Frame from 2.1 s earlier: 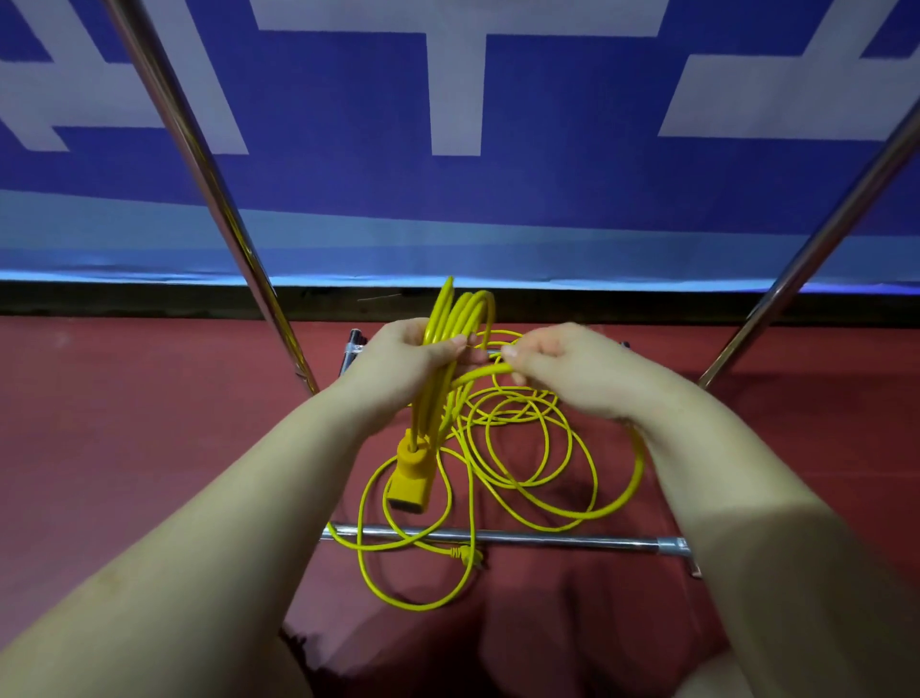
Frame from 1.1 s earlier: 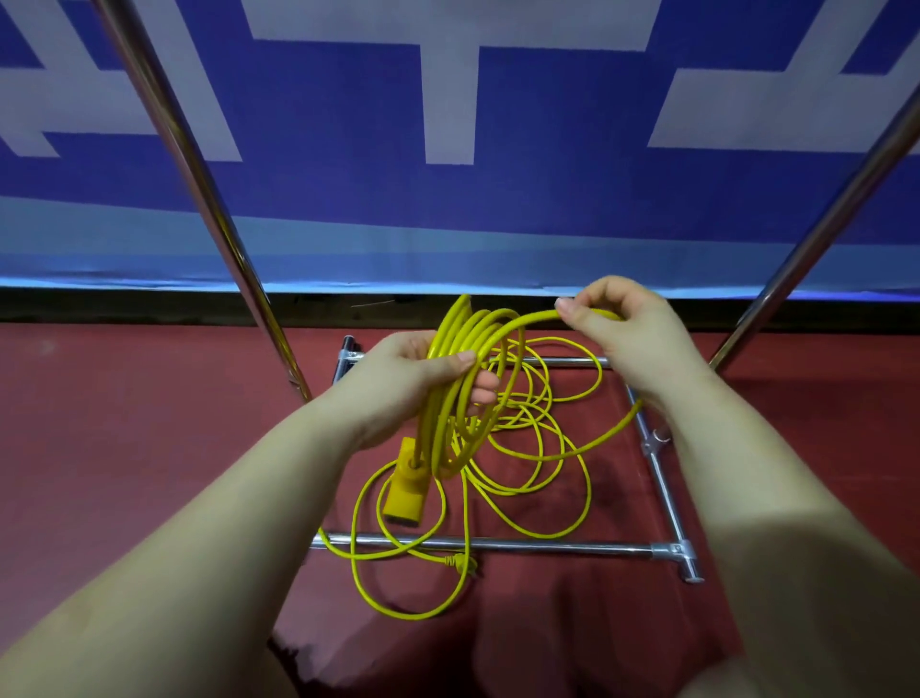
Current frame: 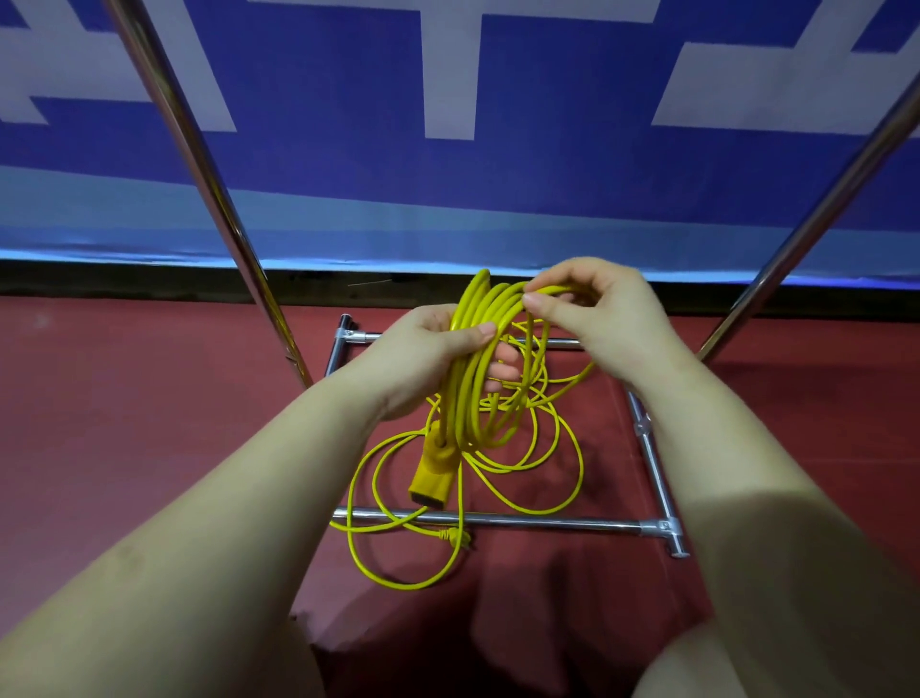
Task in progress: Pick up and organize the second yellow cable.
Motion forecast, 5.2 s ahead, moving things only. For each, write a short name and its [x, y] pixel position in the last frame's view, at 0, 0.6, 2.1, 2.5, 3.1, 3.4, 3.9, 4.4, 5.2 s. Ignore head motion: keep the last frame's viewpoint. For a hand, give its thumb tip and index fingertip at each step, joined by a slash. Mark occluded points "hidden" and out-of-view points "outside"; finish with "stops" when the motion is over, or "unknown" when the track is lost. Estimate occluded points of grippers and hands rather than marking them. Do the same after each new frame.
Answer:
yellow extension cable: [482, 367] [482, 370] [498, 375] [457, 345] [393, 349] [399, 342] [450, 351] [491, 377] [469, 359]
left hand: [495, 327]/[511, 330] [500, 339]/[508, 340] [531, 367]/[539, 349] [465, 298]/[469, 288] [409, 297]/[410, 297] [414, 302]/[423, 303] [465, 326]/[471, 333] [499, 333]/[507, 341] [480, 318]/[486, 324]
right hand: [518, 301]/[524, 290] [519, 309]/[547, 306] [576, 252]/[563, 272] [475, 379]/[491, 368] [539, 289]/[562, 296] [556, 303]/[570, 312] [485, 358]/[500, 383] [532, 285]/[577, 300] [565, 264]/[586, 271]

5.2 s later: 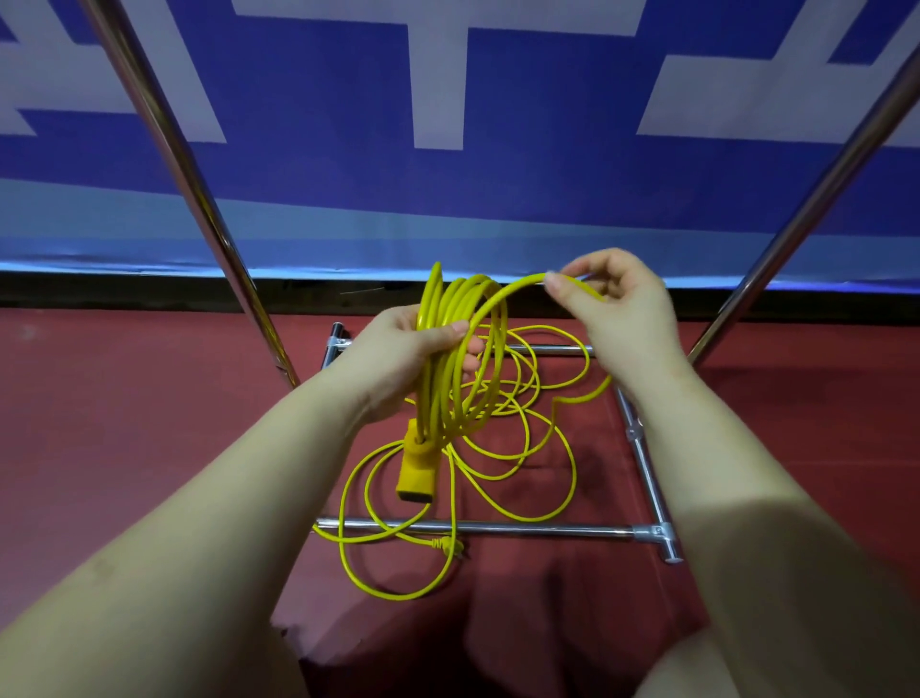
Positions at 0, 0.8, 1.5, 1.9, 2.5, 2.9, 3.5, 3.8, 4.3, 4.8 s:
yellow extension cable: [456, 367] [472, 381] [428, 358] [452, 365] [470, 367] [438, 357] [392, 356] [408, 358] [439, 361] [481, 395]
left hand: [466, 326]/[472, 332] [494, 347]/[510, 341] [440, 313]/[450, 314] [475, 340]/[479, 344] [495, 345]/[501, 340] [434, 297]/[444, 295] [408, 305]/[410, 309] [426, 309]/[429, 312] [462, 334]/[464, 338] [501, 354]/[518, 353]
right hand: [549, 272]/[570, 279] [498, 314]/[530, 307] [535, 381]/[532, 383] [552, 283]/[545, 291] [565, 253]/[534, 289] [481, 401]/[488, 388] [524, 271]/[538, 273] [547, 312]/[557, 324] [490, 323]/[505, 361] [498, 323]/[532, 327]

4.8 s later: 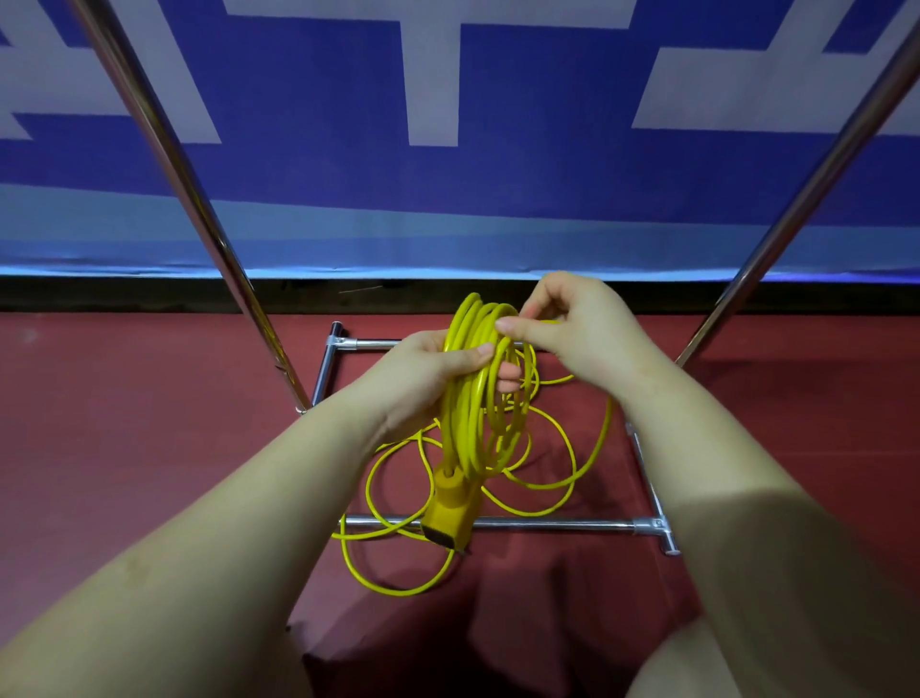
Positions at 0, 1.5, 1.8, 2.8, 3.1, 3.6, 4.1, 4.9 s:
yellow extension cable: [477, 391] [465, 373] [457, 367] [449, 368] [409, 348] [446, 364] [467, 373] [409, 351]
left hand: [497, 350]/[513, 349] [486, 339]/[495, 341] [481, 349]/[489, 350] [468, 333]/[476, 334] [428, 303]/[435, 303] [479, 332]/[458, 347] [497, 358]/[503, 356] [419, 294]/[426, 296]
right hand: [493, 320]/[527, 323] [493, 321]/[535, 354] [525, 297]/[550, 299] [527, 367]/[554, 376] [528, 356]/[531, 363] [550, 292]/[545, 301] [567, 271]/[566, 282] [471, 368]/[491, 343]

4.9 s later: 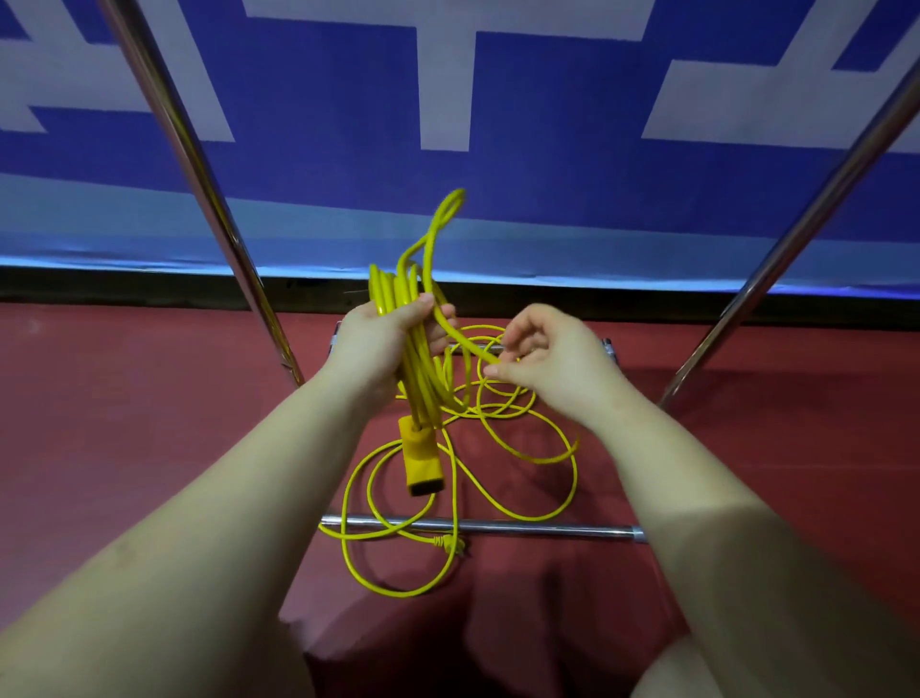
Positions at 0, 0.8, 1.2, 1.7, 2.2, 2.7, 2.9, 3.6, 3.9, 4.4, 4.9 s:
yellow extension cable: [420, 353] [407, 353] [454, 370] [436, 368] [476, 390] [455, 363] [464, 375] [490, 390] [456, 359] [458, 356] [494, 392]
left hand: [431, 296]/[438, 299] [429, 305]/[434, 311] [483, 344]/[484, 343] [453, 316]/[454, 319] [492, 341]/[507, 349] [471, 319]/[473, 331] [483, 334]/[489, 342] [514, 354]/[510, 364] [465, 310]/[458, 328] [478, 329]/[477, 333] [527, 378]/[533, 375]
right hand: [481, 371]/[502, 347] [523, 388]/[532, 405] [522, 302]/[524, 338] [549, 299]/[561, 308] [513, 322]/[520, 322] [546, 290]/[552, 311] [540, 291]/[549, 297] [512, 322]/[528, 328] [536, 386]/[550, 399] [552, 290]/[546, 297] [571, 266]/[568, 282]

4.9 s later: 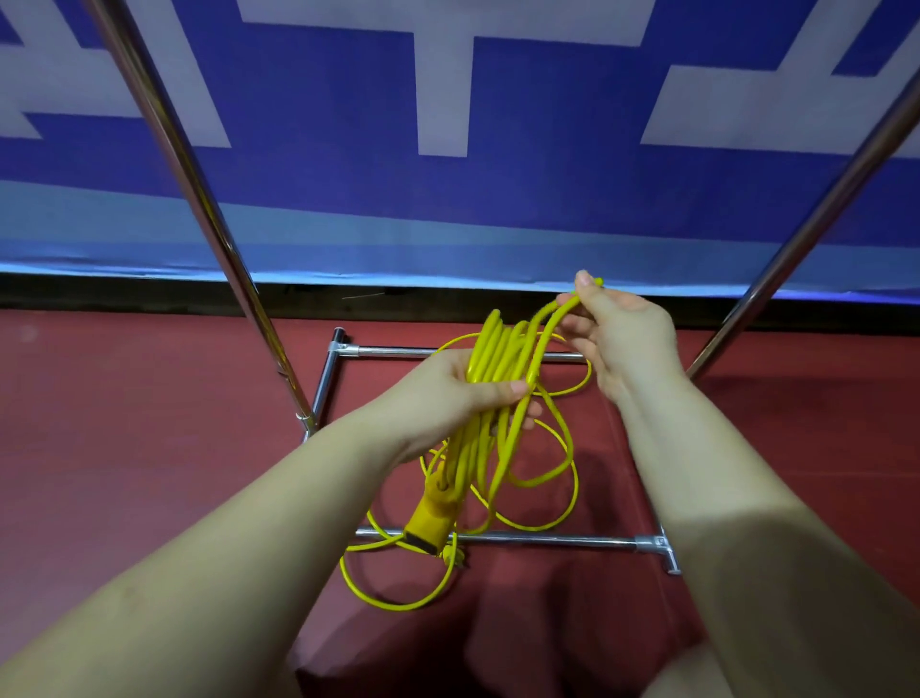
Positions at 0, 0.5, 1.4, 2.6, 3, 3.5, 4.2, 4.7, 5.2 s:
yellow extension cable: [493, 403] [458, 383] [392, 342] [469, 392] [454, 374] [470, 388] [473, 390] [466, 377] [414, 349]
left hand: [527, 388]/[533, 385] [478, 338]/[482, 342] [407, 290]/[414, 296] [493, 357]/[505, 352] [467, 326]/[474, 334] [491, 365]/[502, 362] [501, 370]/[508, 367] [484, 344]/[487, 350] [444, 323]/[444, 325]
right hand: [571, 273]/[569, 289] [466, 411]/[496, 406] [534, 363]/[541, 377] [506, 310]/[525, 324] [520, 314]/[536, 347] [534, 294]/[540, 300] [496, 343]/[529, 324] [519, 339]/[542, 369] [551, 315]/[543, 334]

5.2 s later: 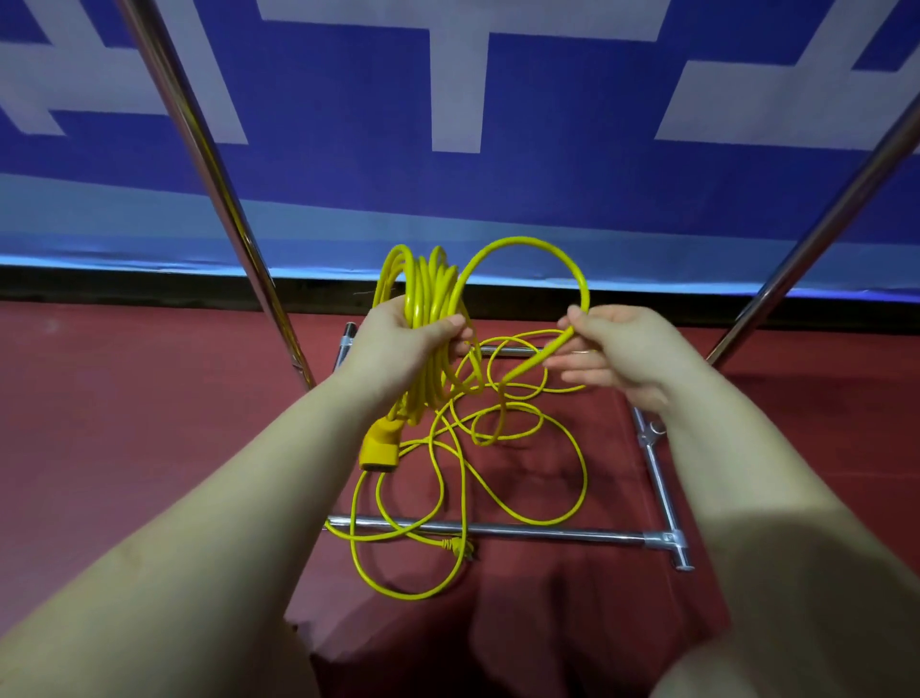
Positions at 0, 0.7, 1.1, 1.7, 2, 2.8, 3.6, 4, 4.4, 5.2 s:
yellow extension cable: [430, 343] [471, 360] [457, 367] [428, 358] [411, 352] [457, 359] [466, 358] [466, 364] [484, 382] [488, 380]
left hand: [459, 317]/[459, 319] [506, 342]/[497, 337] [481, 325]/[484, 326] [448, 307]/[453, 311] [425, 295]/[432, 301] [487, 333]/[486, 336] [483, 316]/[486, 321] [497, 342]/[498, 345] [507, 345]/[520, 346] [508, 348]/[522, 349]
right hand: [565, 310]/[557, 329] [592, 279]/[577, 287] [488, 363]/[495, 357] [534, 308]/[549, 315] [579, 311]/[585, 329] [518, 315]/[529, 353] [535, 317]/[553, 352] [579, 284]/[596, 284] [524, 339]/[535, 327] [529, 318]/[540, 320]

